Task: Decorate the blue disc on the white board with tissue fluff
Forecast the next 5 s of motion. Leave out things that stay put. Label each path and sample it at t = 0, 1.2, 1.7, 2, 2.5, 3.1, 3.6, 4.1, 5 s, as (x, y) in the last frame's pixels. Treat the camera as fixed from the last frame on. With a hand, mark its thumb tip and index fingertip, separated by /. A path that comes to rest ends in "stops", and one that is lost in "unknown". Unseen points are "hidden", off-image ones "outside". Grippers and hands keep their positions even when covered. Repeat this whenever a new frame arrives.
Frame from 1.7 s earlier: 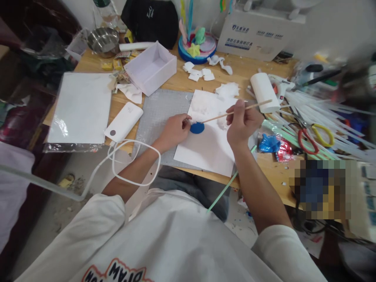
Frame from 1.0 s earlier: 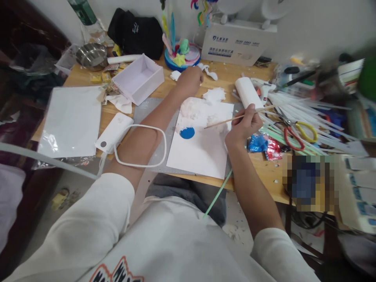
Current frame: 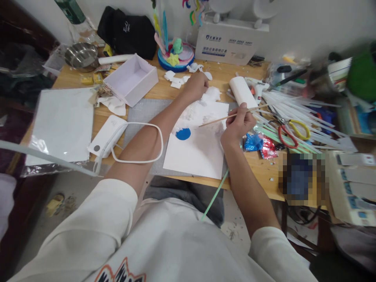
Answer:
long wooden stick: (234, 116) (219, 119) (221, 117) (223, 122) (210, 127) (205, 126) (177, 113) (220, 119) (220, 118)
small white tissue piece: hidden (182, 148) (185, 135) (185, 131) (184, 130) (183, 129) (180, 129) (180, 126) (181, 125)
left hand: (210, 89)/(208, 91) (177, 145)/(179, 147) (180, 134)/(182, 135) (179, 131)/(181, 131) (177, 129)/(179, 130) (177, 129)/(180, 129) (182, 131)/(180, 129) (179, 126)/(181, 128) (183, 128)/(183, 125)
right hand: (254, 100)/(229, 116) (222, 107)/(208, 120) (222, 108)/(209, 120) (225, 112)/(210, 125) (210, 121)/(201, 127) (200, 121)/(199, 132) (168, 104)/(183, 116) (220, 108)/(209, 120) (221, 109)/(208, 121)

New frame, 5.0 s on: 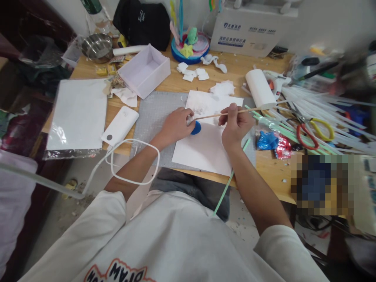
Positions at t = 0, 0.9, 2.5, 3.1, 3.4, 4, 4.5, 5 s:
long wooden stick: (235, 112) (235, 114) (223, 116) (223, 117) (225, 116) (230, 115) (224, 120) (215, 110)
small white tissue piece: hidden hidden hidden (225, 67) (189, 112) (195, 120) (194, 120) (192, 119)
left hand: (193, 122)/(193, 119) (190, 119)/(194, 116) (219, 90)/(222, 91) (216, 72)/(224, 67) (189, 107)/(189, 105) (191, 121)/(193, 124) (190, 121)/(192, 123) (186, 120)/(192, 118)
right hand: (237, 101)/(221, 115) (236, 103)/(221, 116) (229, 107)/(216, 117) (229, 107)/(216, 117) (231, 105)/(218, 116) (241, 106)/(224, 117) (227, 112)/(215, 121) (212, 100)/(209, 116)

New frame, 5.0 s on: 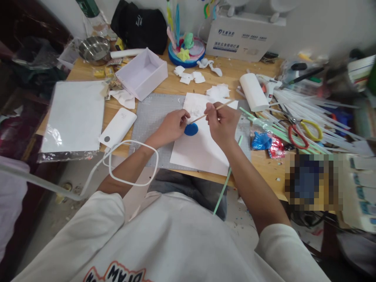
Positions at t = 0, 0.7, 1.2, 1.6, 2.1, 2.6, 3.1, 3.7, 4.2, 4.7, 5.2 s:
long wooden stick: (211, 112) (255, 104) (249, 111) (249, 112) (231, 115) (212, 118) (214, 120) (211, 119) (217, 125) (210, 128) (209, 127)
small white tissue piece: hidden hidden hidden (217, 92) (189, 128) (184, 140) (184, 137) (184, 136) (187, 130) stops
left hand: (183, 121)/(190, 120) (191, 120)/(191, 119) (212, 100)/(218, 99) (215, 87)/(220, 91) (184, 126)/(183, 126) (180, 140)/(182, 141) (180, 137)/(184, 137) (182, 136)/(184, 136) (182, 128)/(183, 129) stops
right hand: (208, 102)/(206, 118) (275, 87)/(248, 106) (275, 97)/(245, 112) (274, 95)/(243, 112) (236, 101)/(221, 117) (213, 109)/(206, 119) (220, 108)/(210, 121) (213, 109)/(206, 119) (218, 117)/(208, 126) (207, 124)/(202, 130) (203, 123)/(200, 132)

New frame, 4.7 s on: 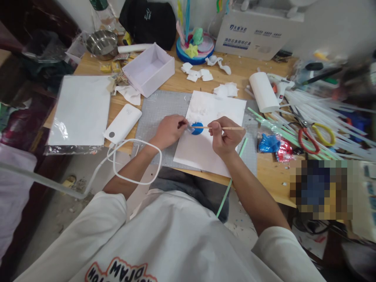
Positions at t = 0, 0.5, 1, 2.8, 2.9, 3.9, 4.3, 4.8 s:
long wooden stick: (217, 128) (216, 127) (180, 107) (257, 113) (257, 114) (225, 118) (224, 119) (222, 128)
small white tissue piece: hidden hidden hidden hidden hidden (192, 139) (193, 130) (193, 128)
left hand: (186, 126)/(188, 127) (185, 126)/(187, 127) (186, 133)/(184, 129) (219, 85)/(220, 90) (220, 83)/(220, 89) (190, 141)/(190, 141) (190, 129)/(191, 130) (190, 126)/(191, 127)
right hand: (214, 123)/(208, 129) (210, 122)/(206, 131) (170, 105)/(185, 115) (287, 103)/(254, 114) (290, 101)/(255, 114) (228, 108)/(217, 119) (231, 108)/(218, 119) (220, 122)/(212, 129)

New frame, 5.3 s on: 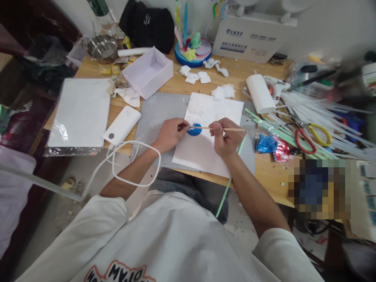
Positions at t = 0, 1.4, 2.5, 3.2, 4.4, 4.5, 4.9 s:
long wooden stick: (217, 128) (259, 115) (252, 116) (246, 118) stops
left hand: (188, 128)/(189, 128) (197, 112)/(198, 107) (216, 88)/(218, 82) (210, 104)/(211, 98) (220, 96)/(223, 90) (221, 92)/(222, 89) (216, 83)/(215, 85)
right hand: (215, 123)/(208, 131) (284, 98)/(259, 116) (270, 100)/(247, 116) (260, 103)/(240, 118) stops

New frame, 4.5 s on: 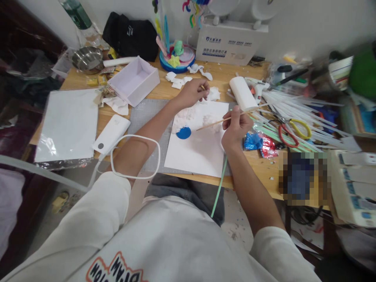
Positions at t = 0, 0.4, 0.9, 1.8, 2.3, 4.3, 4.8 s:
long wooden stick: (230, 118) (231, 118) (230, 118) (209, 122) (209, 130) (170, 116) (238, 113)
small white tissue piece: hidden hidden (191, 101) (180, 143) (181, 136) (174, 132) (176, 128)
left hand: (207, 96)/(207, 93) (201, 87)/(200, 89) (192, 96)/(190, 98) (179, 139)/(181, 139) (179, 133)/(181, 133) (174, 138)/(176, 131) (177, 129)/(179, 120)
right hand: (240, 103)/(224, 120) (239, 104)/(223, 119) (240, 105)/(222, 120) (213, 114)/(205, 122) (212, 120)/(203, 131) (157, 114)/(177, 123) (252, 93)/(235, 113)

